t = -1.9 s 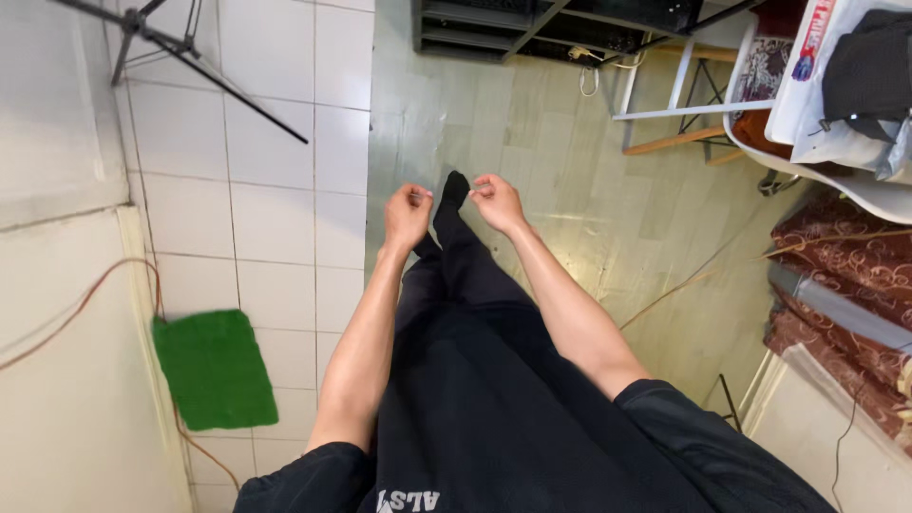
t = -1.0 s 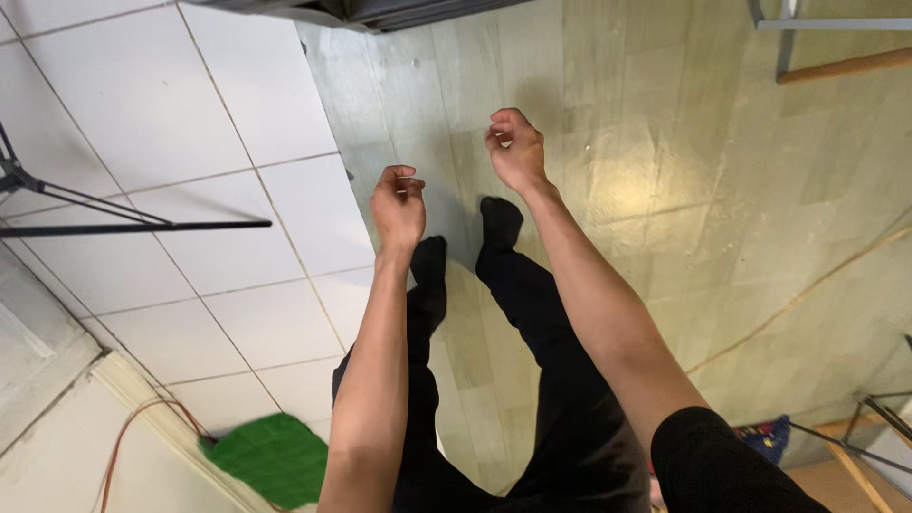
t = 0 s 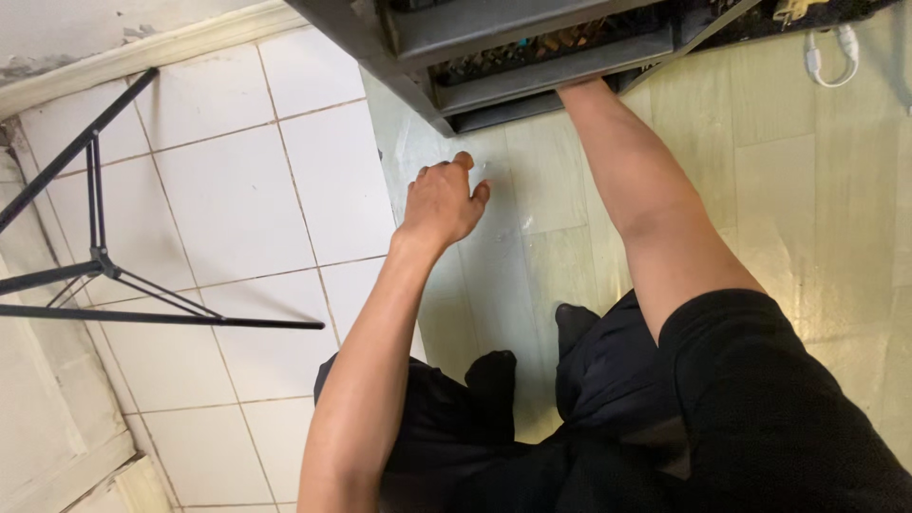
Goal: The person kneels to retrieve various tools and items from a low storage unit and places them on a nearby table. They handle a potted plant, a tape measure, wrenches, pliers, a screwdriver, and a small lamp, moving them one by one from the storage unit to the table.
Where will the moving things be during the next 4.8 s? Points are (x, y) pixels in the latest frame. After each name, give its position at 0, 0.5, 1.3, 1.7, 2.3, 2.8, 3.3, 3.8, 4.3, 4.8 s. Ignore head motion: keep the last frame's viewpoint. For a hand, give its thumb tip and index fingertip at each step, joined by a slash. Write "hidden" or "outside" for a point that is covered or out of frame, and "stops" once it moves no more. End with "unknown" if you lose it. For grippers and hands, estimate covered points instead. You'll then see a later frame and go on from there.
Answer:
yellow-handled pliers: hidden (481, 133) (452, 202) (441, 296) outside outside outside hidden hidden hidden
small red tester screwdriver: hidden hidden (465, 135) (546, 225) (651, 450) outside outside outside outside hidden
left hand: (485, 186)/(464, 166) (519, 122)/(509, 145) (459, 228)/(429, 210) (484, 330)/(446, 322) outside unknown
right hand: (533, 36)/(538, 30) (517, 159)/(509, 160) (484, 125)/(479, 112) (548, 251)/(555, 237) unknown

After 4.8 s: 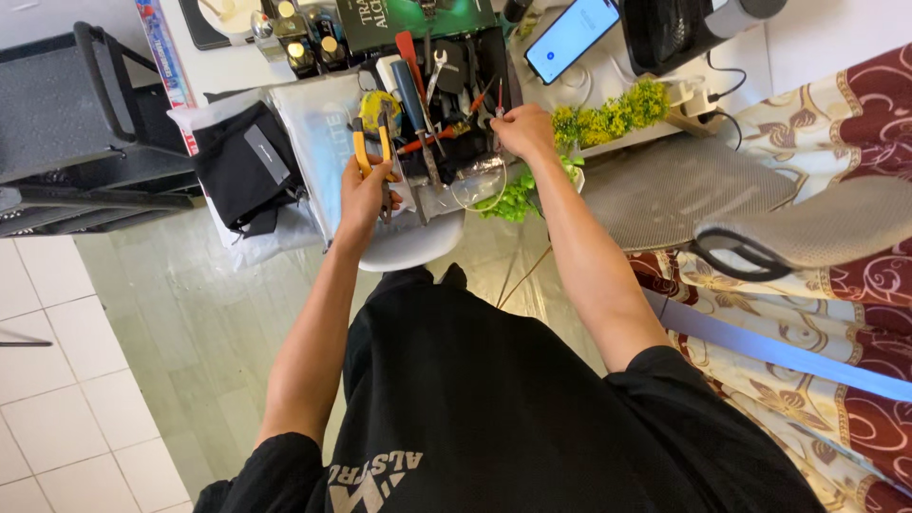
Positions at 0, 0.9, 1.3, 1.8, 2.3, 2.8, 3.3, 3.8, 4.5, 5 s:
yellow-handled pliers: (373, 151) (383, 129) (386, 132) (394, 131) (377, 175) (377, 175) (377, 175) (377, 175) hidden hidden
small red tester screwdriver: (499, 111) (473, 117) (473, 117) (473, 117) (473, 117) (473, 117) hidden hidden hidden hidden
left hand: (387, 163)/(379, 163) (397, 138)/(383, 129) (399, 141)/(370, 115) (413, 133)/(379, 113) (404, 224)/(380, 212) (338, 417)/(317, 426) (291, 506)/(284, 510) outside (5, 483)/(2, 483) (47, 403)/(47, 399)
right hand: (491, 125)/(502, 130) (488, 95)/(494, 89) (465, 114)/(470, 105) (479, 139)/(484, 129) (416, 215)/(417, 201) (345, 398)/(332, 383) (277, 501)/(255, 485) outside/(147, 510) (53, 446)/(56, 425) (68, 392)/(76, 371)

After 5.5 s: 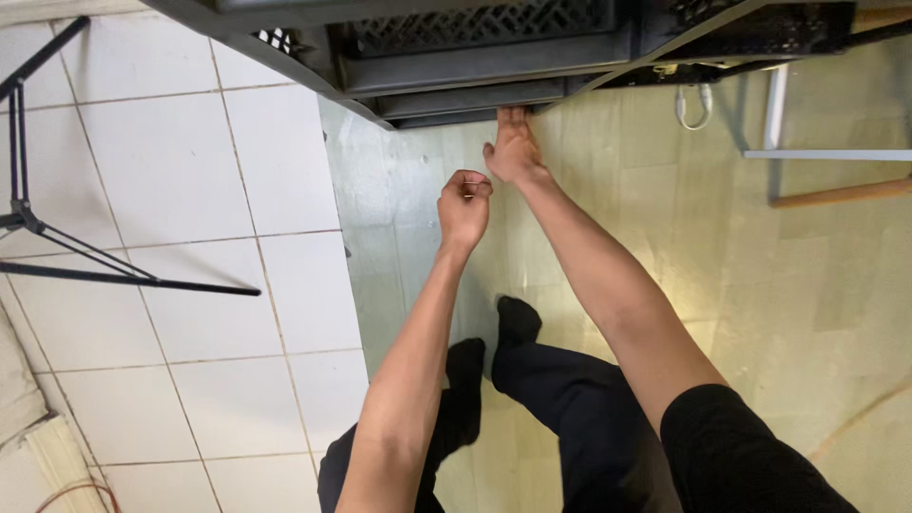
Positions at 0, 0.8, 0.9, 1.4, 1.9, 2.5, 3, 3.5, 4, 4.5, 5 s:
dark pen: hidden hidden hidden (445, 127) (431, 166) (425, 165) (459, 268) (543, 488) outside outside hidden
small black flashlight with blue tip: hidden (438, 58) (438, 58) hidden hidden hidden (490, 260) (577, 397) outside outside outside
dark open-ended wrench: hidden hidden hidden hidden hidden hidden (491, 262) outside outside outside hidden
left hand: (486, 186)/(486, 184) (468, 139)/(468, 144) (464, 141)/(466, 146) (452, 113)/(429, 123) (438, 150)/(447, 151) (431, 145)/(441, 146) (489, 256)/(480, 241) (628, 511)/(619, 491) outside outside unknown
right hand: (489, 146)/(505, 103) (479, 88)/(480, 82) (483, 92)/(487, 86) (465, 129)/(471, 135) (468, 61)/(470, 51) (469, 90)/(462, 73) (512, 288)/(501, 269) outside outside outside unknown

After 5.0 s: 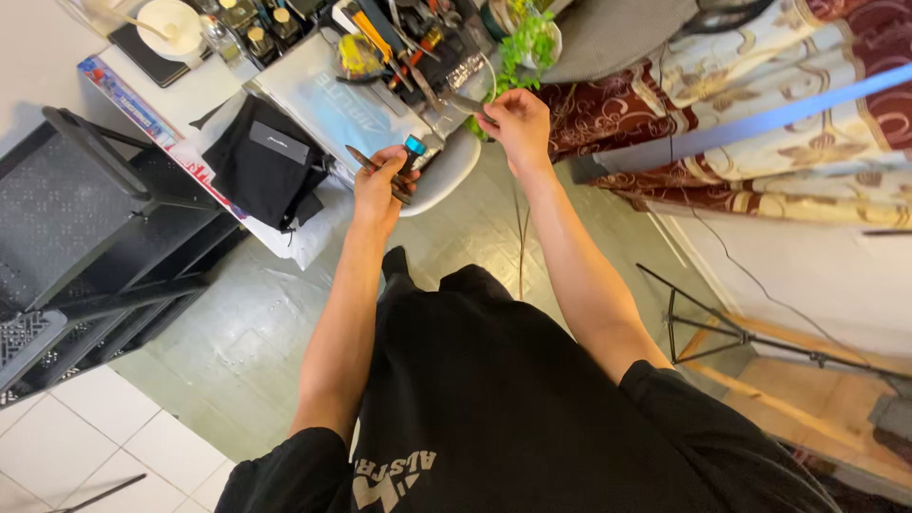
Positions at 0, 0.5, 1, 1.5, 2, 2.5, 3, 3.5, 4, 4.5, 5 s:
dark pen: (378, 174) (352, 120) (285, 54) (334, 9) outside (419, 24) hidden hidden hidden hidden hidden
small black flashlight with blue tip: (412, 150) (369, 97) (309, 67) (353, 25) (344, 41) (344, 41) (344, 41) hidden hidden hidden hidden
dark open-ended wrench: (467, 107) (398, 17) hidden hidden hidden hidden hidden hidden hidden hidden hidden
left hand: (400, 156)/(401, 152) (368, 90)/(363, 95) (320, 54)/(312, 53) outside/(348, 13) (435, 13)/(433, 22) (422, 47)/(420, 55) (378, 239)/(378, 239) (393, 468)/(395, 461) outside/(348, 512) outside (210, 503)/(215, 502)
right hand: (489, 103)/(494, 102) (417, 41)/(421, 37) (419, 48)/(409, 47) (427, 46)/(420, 45) outside outside (378, 173)/(358, 172) (391, 431)/(375, 427) (327, 483)/(312, 473) (256, 508)/(247, 491) (212, 463)/(219, 443)

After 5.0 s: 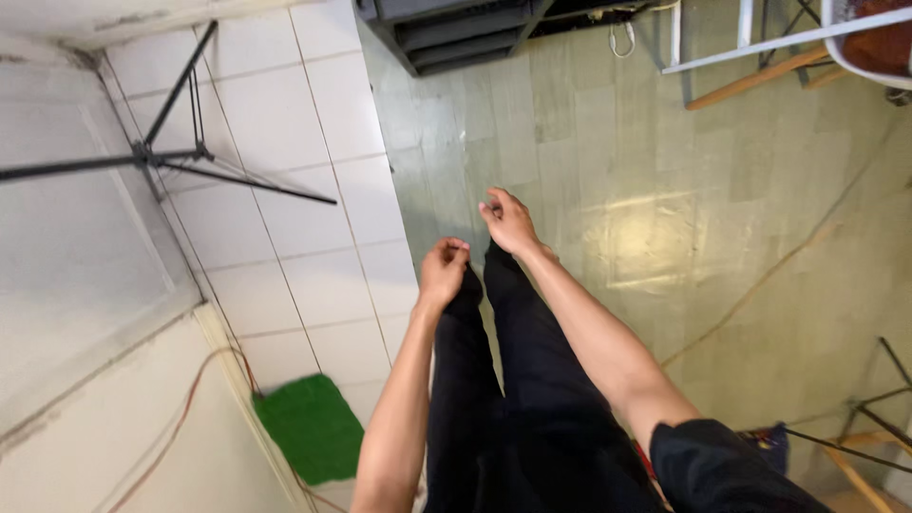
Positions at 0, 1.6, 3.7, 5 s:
black phone clamp: hidden (426, 111) (430, 136) (607, 278)
left hand: (467, 248)/(465, 249) (420, 102)/(427, 98) (425, 125)/(435, 132) (619, 260)/(606, 272)
right hand: (482, 207)/(491, 191) (460, 50)/(463, 49) unknown

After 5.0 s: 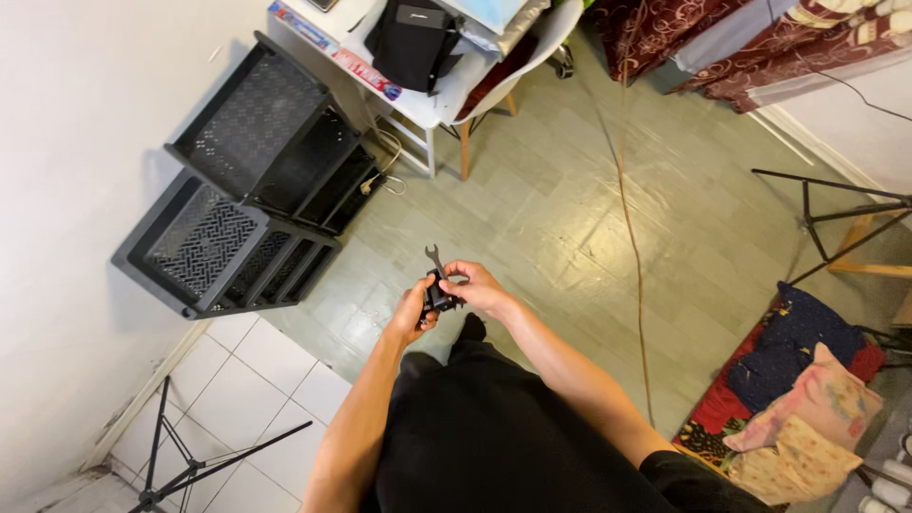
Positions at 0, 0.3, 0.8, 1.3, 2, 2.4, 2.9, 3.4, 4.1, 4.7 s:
black phone clamp: (437, 294) (527, 212) (624, 73) outside outside outside outside outside outside hidden
silver metal socket: hidden hidden (593, 74) outside outside outside outside outside outside hidden
gray open-ended wrench: (440, 271) (546, 191) (664, 39) outside outside hidden hidden hidden hidden hidden
left hand: (429, 275)/(435, 290) (526, 193)/(524, 214) (629, 54)/(618, 71) outside outside outside outside outside outside (585, 69)/(568, 77)
right hand: (441, 282)/(442, 279) (541, 202)/(542, 199) (657, 48)/(661, 48) outside outside outside outside outside outside (576, 27)/(555, 26)

